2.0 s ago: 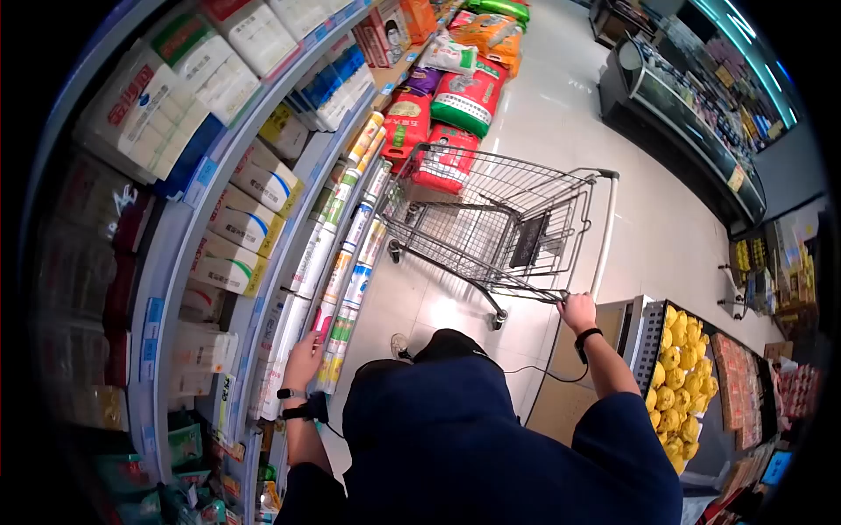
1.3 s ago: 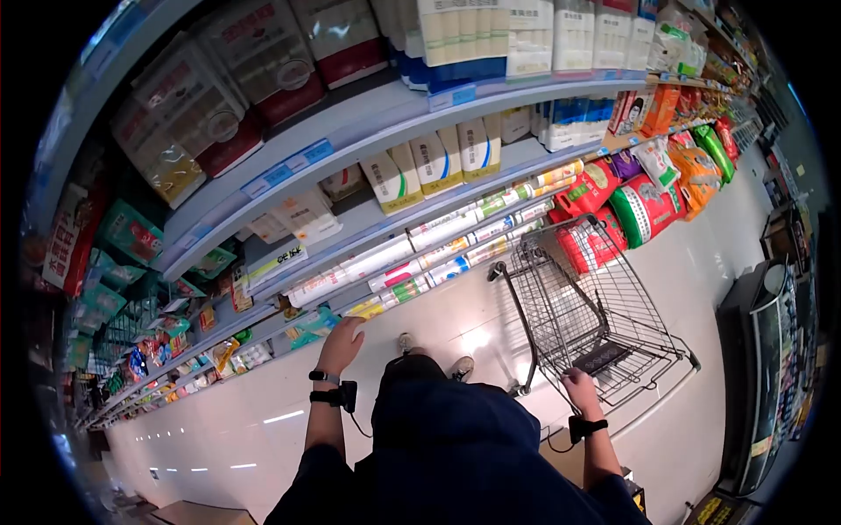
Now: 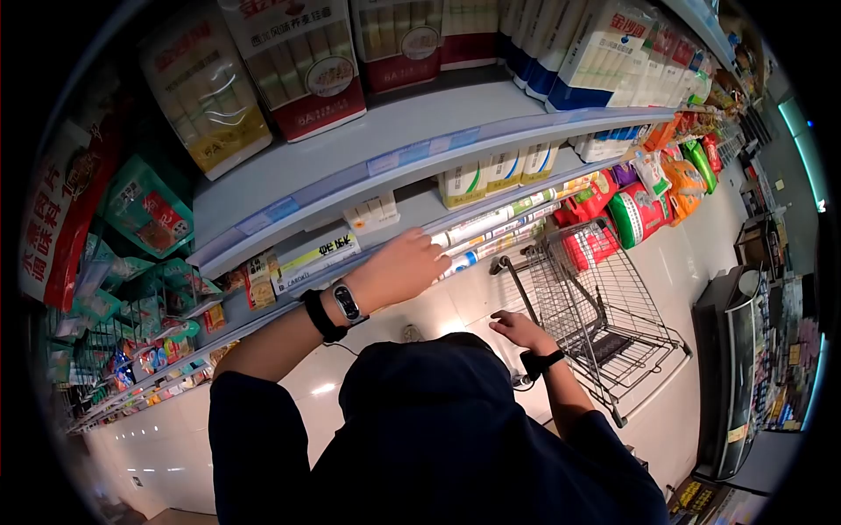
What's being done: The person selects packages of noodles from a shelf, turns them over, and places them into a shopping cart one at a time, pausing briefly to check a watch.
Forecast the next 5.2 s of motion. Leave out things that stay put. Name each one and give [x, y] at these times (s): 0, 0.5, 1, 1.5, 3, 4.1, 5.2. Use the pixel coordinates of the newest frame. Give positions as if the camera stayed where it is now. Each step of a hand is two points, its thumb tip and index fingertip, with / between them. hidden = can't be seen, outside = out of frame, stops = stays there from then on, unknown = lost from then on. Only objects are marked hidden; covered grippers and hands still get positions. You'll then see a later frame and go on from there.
white noodle pack with orange lettering: [372, 213] [375, 213] [390, 206] [555, 224] [572, 330] hidden [575, 331]
green-striped noodle pack: [463, 184] [463, 184] [463, 184] [463, 184] [463, 184] [478, 177] [546, 251]
left hand: [431, 266]/[432, 261] [349, 210]/[344, 200] [385, 223]/[378, 207] [554, 228]/[551, 222] [567, 292]/[562, 285] [469, 180]/[452, 166] [524, 253]/[525, 235]
right hand: [491, 321]/[494, 315] [411, 224]/[417, 188] [400, 223]/[400, 203] [561, 247]/[558, 236] [563, 334]/[562, 334] [595, 277]/[591, 271] [554, 253]/[541, 248]

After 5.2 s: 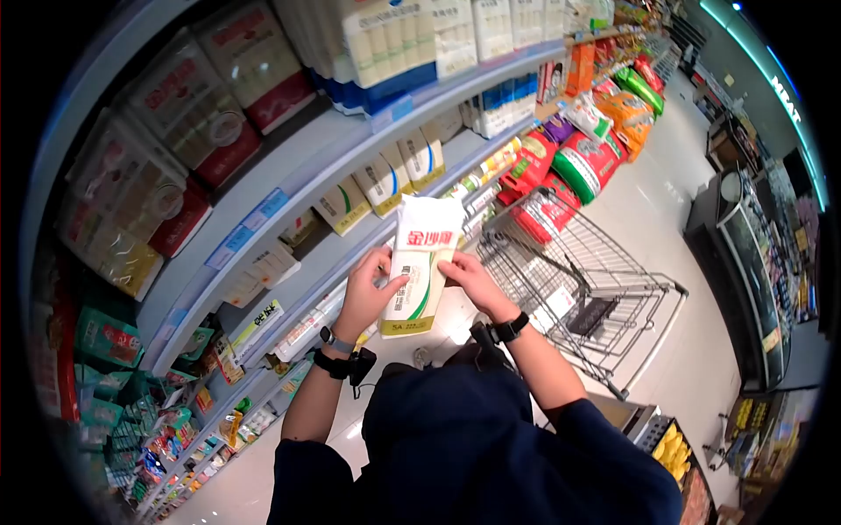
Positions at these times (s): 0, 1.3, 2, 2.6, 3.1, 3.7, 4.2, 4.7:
green-striped noodle pack: [420, 265] [561, 278] [542, 285] stops
blue-striped noodle pack: [382, 180] [382, 180] [382, 180] [382, 180] [382, 177] [482, 185] [531, 214] [556, 223]
left hand: [403, 274]/[396, 256] [495, 222]/[487, 224] [521, 233]/[509, 238] [477, 242]/[473, 237] [372, 172]/[352, 164] [454, 197]/[454, 183] [528, 210]/[525, 196] [542, 213]/[538, 209]
right hand: [440, 260]/[430, 258] [562, 273]/[564, 276] [542, 284]/[546, 276] [540, 279]/[538, 282] [563, 243]/[558, 244] [487, 224]/[487, 182] [535, 214]/[524, 208] [557, 227]/[550, 228]

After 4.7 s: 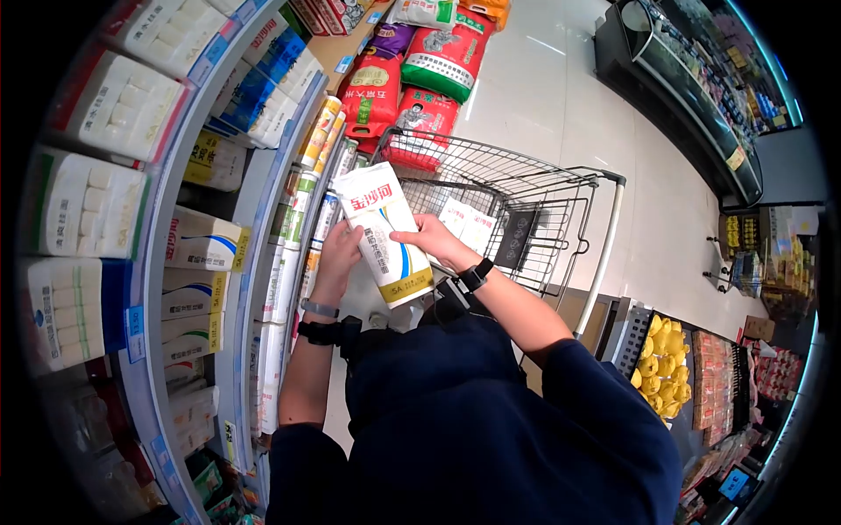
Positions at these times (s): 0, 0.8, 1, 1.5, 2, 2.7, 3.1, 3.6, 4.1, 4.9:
blue-striped noodle pack: [385, 234] [419, 217] [422, 223] [423, 214] stops
blue-striped noodle pack: [205, 243] [205, 243] [205, 243] [205, 243] [206, 238] [349, 174] [383, 168] [394, 173] [399, 207] [396, 209]
left hand: [364, 227]/[362, 215] [350, 295]/[352, 293] [354, 298]/[356, 297] [237, 294]/[225, 296] [211, 246]/[197, 249] [356, 189]/[335, 162] [387, 180]/[362, 152] [380, 211]/[362, 180] [339, 289]/[342, 290] [350, 294]/[357, 298]
right hand: [392, 232]/[389, 228] [429, 220]/[431, 225] [436, 225]/[440, 229] [423, 200]/[420, 202] [434, 176]/[426, 176] [361, 179]/[345, 168] [392, 156]/[367, 162] [404, 162]/[384, 169] [404, 197]/[404, 202] [398, 217]/[399, 222]

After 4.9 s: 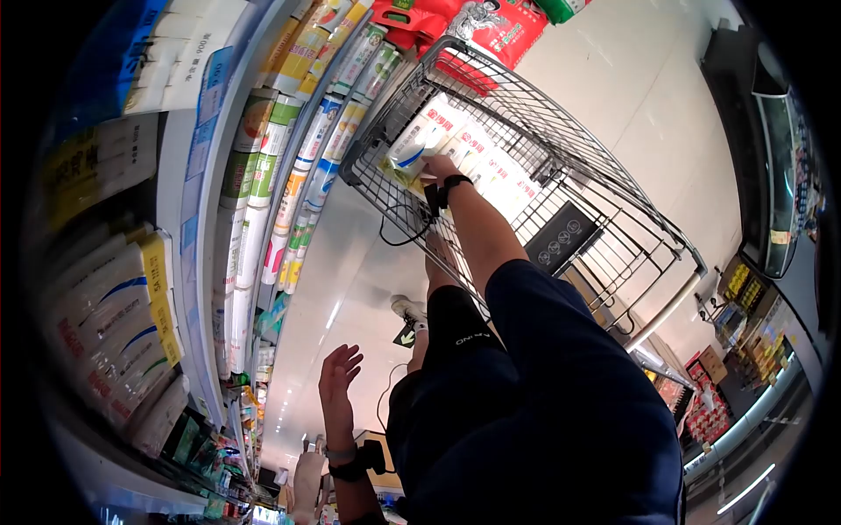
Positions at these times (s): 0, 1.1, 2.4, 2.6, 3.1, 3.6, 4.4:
large noodle pack with blue band: hidden hidden [184, 519] [234, 413] [364, 232] [486, 138] [518, 154]
left hand: [337, 361]/[345, 342] outside [219, 524]/[182, 506] [241, 432]/[237, 401] [361, 268]/[367, 236] [424, 205]/[423, 196] [417, 218]/[417, 208]
right hand: [420, 153]/[419, 158] [136, 439]/[97, 386] outside [270, 448]/[255, 409] [363, 277]/[390, 183] [484, 166]/[495, 118] [496, 155]/[504, 128]

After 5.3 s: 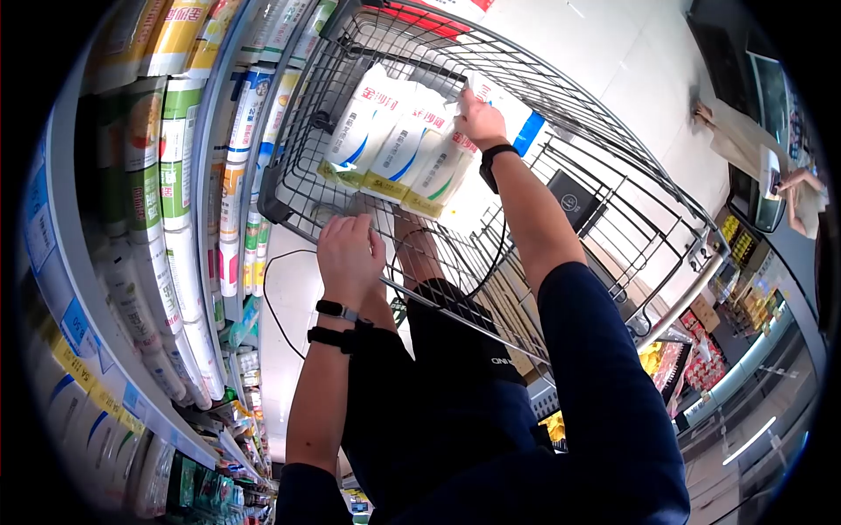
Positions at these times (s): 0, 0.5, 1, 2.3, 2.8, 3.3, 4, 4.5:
green-striped noodle pack: hidden hidden hidden [123, 438] [131, 444] outside [266, 521] [442, 247]
left hand: [374, 228]/[370, 219] [371, 233]/[370, 224] [364, 280]/[355, 277] [133, 452]/[117, 440] [139, 450]/[129, 435] outside outside/[255, 517] [290, 471]/[264, 435]
right hand: [462, 113]/[465, 92] [451, 137]/[466, 105] [476, 132]/[460, 124] outside outside outside outside/[271, 513] [444, 261]/[449, 244]

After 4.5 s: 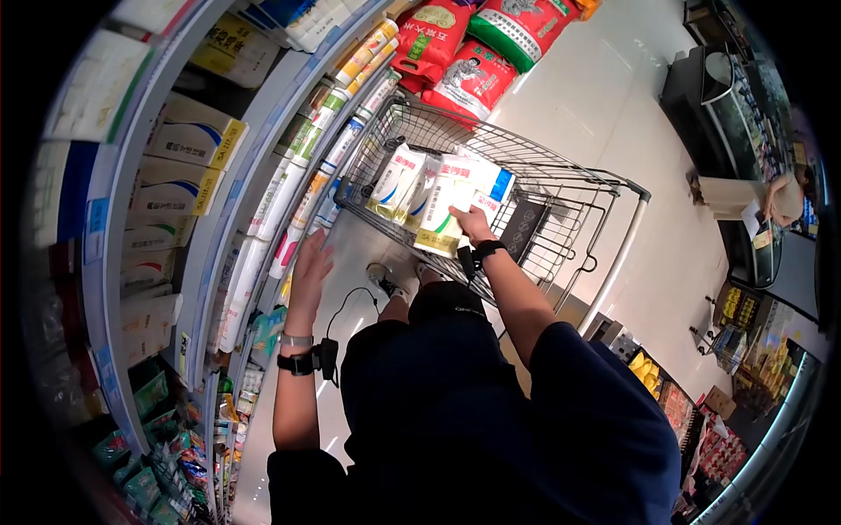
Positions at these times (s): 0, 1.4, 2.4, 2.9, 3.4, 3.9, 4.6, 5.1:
blue-striped noodle pack: [175, 189] [175, 192] [185, 269] [243, 255] [407, 196] [482, 217] [466, 225] hidden
blue-striped noodle pack: [196, 134] [196, 134] [196, 134] [196, 134] [196, 134] [196, 134] [201, 139] [236, 119]
left hand: [324, 247]/[320, 227] [165, 198]/[157, 200] [195, 282]/[180, 253] [247, 246]/[250, 225] [259, 234]/[250, 208] [292, 275]/[283, 260] [180, 144]/[173, 146] [222, 157]/[205, 142]
right hand: [447, 203]/[451, 203] [462, 176]/[459, 172] [213, 301]/[209, 268] [259, 267]/[267, 240] [410, 196]/[412, 200] [456, 222]/[457, 226] [473, 171]/[470, 167] [388, 150]/[386, 116]

